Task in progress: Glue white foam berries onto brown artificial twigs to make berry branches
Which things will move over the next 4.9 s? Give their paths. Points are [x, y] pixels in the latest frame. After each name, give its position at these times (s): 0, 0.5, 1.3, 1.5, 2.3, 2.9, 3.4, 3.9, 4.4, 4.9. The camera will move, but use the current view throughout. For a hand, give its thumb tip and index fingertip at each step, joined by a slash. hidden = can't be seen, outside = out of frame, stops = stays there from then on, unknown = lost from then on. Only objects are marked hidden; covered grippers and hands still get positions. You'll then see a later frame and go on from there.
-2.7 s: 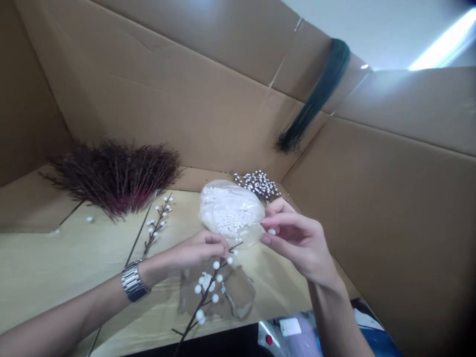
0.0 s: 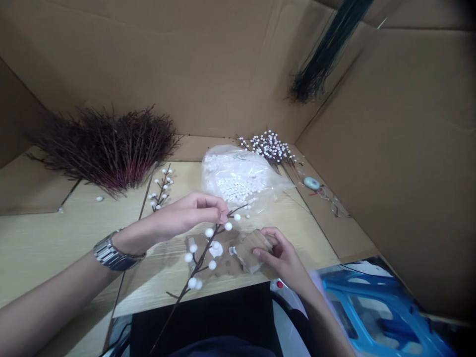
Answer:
brown twig with white berries: [198, 266] [203, 274] [195, 281] [195, 282] [195, 279] [193, 268] [194, 254] [193, 260] [194, 263] [196, 262]
cardboard glue applicator scrap: [251, 251] [293, 236] [274, 227] [278, 232] [280, 225] [289, 243] [251, 254] [253, 260] stops
left hand: [230, 219]/[224, 229] [239, 239]/[234, 247] [235, 241]/[232, 249] [235, 241]/[233, 248] [235, 244]/[233, 248] [231, 227]/[225, 234] [227, 212]/[219, 223] [230, 219]/[221, 229] [230, 228]/[226, 234] [231, 232]/[227, 237]
right hand: [254, 249]/[259, 236] [295, 229]/[302, 213] [275, 222]/[280, 209] [277, 227]/[282, 213] [277, 220]/[284, 204] [290, 237]/[296, 221] [253, 247]/[257, 235] [257, 223]/[255, 218] [251, 218]/[244, 218] [276, 223]/[273, 217]

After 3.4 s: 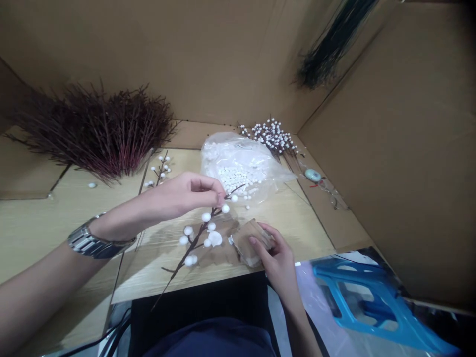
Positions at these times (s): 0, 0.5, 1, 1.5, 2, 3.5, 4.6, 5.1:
brown twig with white berries: [193, 245] [193, 251] [193, 254] [196, 253] [191, 275] [198, 294] hidden [318, 134]
white foam berry: hidden hidden hidden [279, 208] [249, 228] [247, 231] hidden hidden
left hand: [228, 201]/[220, 213] [232, 209]/[222, 219] [232, 218]/[228, 225] [233, 223]/[229, 227] [239, 241]/[233, 243] [251, 242]/[239, 249] [316, 159]/[299, 164] [186, 205]/[181, 206]
right hand: [252, 237]/[256, 225] [257, 213]/[255, 208] [251, 208]/[244, 208] [280, 213]/[277, 207] [250, 233]/[243, 223] [253, 233]/[243, 221] unknown

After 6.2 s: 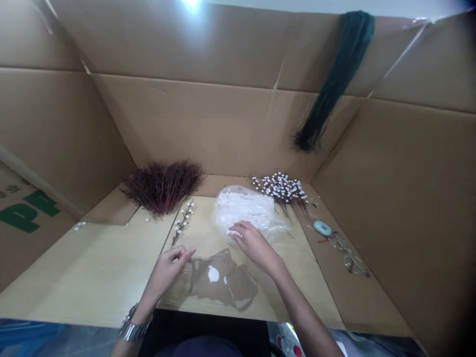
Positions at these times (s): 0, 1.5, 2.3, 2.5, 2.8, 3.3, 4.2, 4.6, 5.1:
white foam berry: [147, 219] [147, 219] [146, 217] [147, 220] [147, 231] [165, 249] [193, 254] [195, 253] [195, 250]
left hand: [194, 249]/[188, 262] [150, 207]/[150, 204] [148, 216]/[149, 219] [150, 221]/[149, 225] [150, 231]/[152, 232] [171, 255]/[167, 248] [195, 262]/[194, 255] [195, 258]/[195, 255] [195, 254]/[195, 254]
right hand: [235, 234]/[227, 232] [253, 246]/[248, 244] unknown

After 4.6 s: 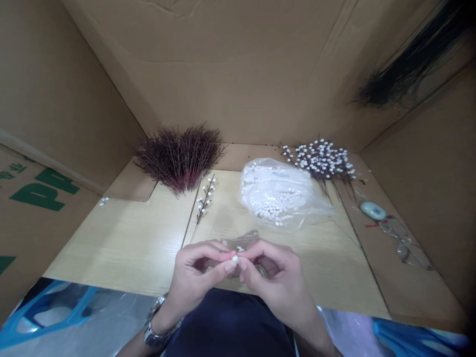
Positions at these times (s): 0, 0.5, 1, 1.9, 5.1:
white foam berry: [235, 260] [233, 253] [231, 250] [210, 241] hidden
left hand: [235, 263]/[236, 264] [232, 255]/[234, 257] [230, 251]/[231, 251] [211, 240]/[211, 239] [195, 212]/[191, 223]
right hand: [237, 260]/[239, 271] [235, 254]/[236, 266] [234, 251]/[234, 263] [242, 232]/[240, 247] unknown

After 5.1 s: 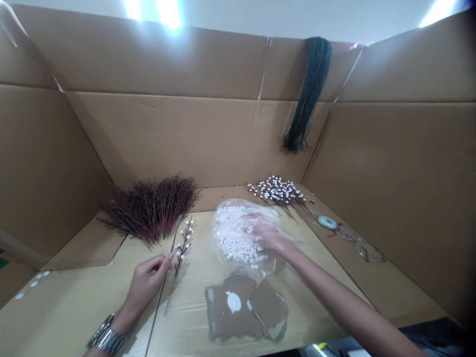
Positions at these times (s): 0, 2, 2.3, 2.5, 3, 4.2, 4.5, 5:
cardboard glue applicator scrap: [268, 309] [268, 309] [268, 309] [268, 309] [266, 307] [252, 299] [255, 292] [252, 296]
bare brown twig: hidden hidden hidden hidden [164, 181] [220, 246] stops

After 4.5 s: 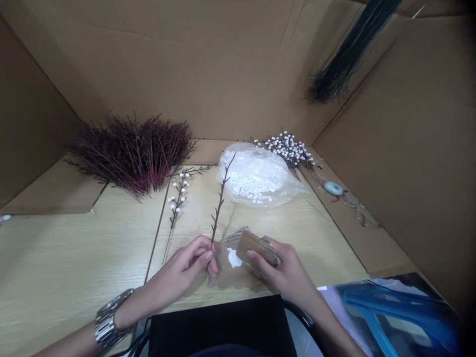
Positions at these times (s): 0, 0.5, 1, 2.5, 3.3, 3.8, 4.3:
cardboard glue applicator scrap: [257, 249] [253, 252] [276, 233] [260, 197] [247, 199] stops
bare brown twig: [220, 201] [218, 201] [211, 195] [210, 180] [212, 181] [216, 182] [219, 183]
left hand: [214, 252]/[217, 257] [213, 251]/[215, 255] [212, 245]/[216, 246] [202, 223]/[209, 230] [206, 222]/[212, 232] [208, 225]/[215, 233] [210, 225]/[217, 233]
right hand: [250, 252]/[252, 259] [249, 252]/[248, 256] [275, 226]/[268, 217] [261, 189]/[262, 190] [249, 193]/[249, 196] [246, 196]/[247, 198] [244, 197]/[246, 199]

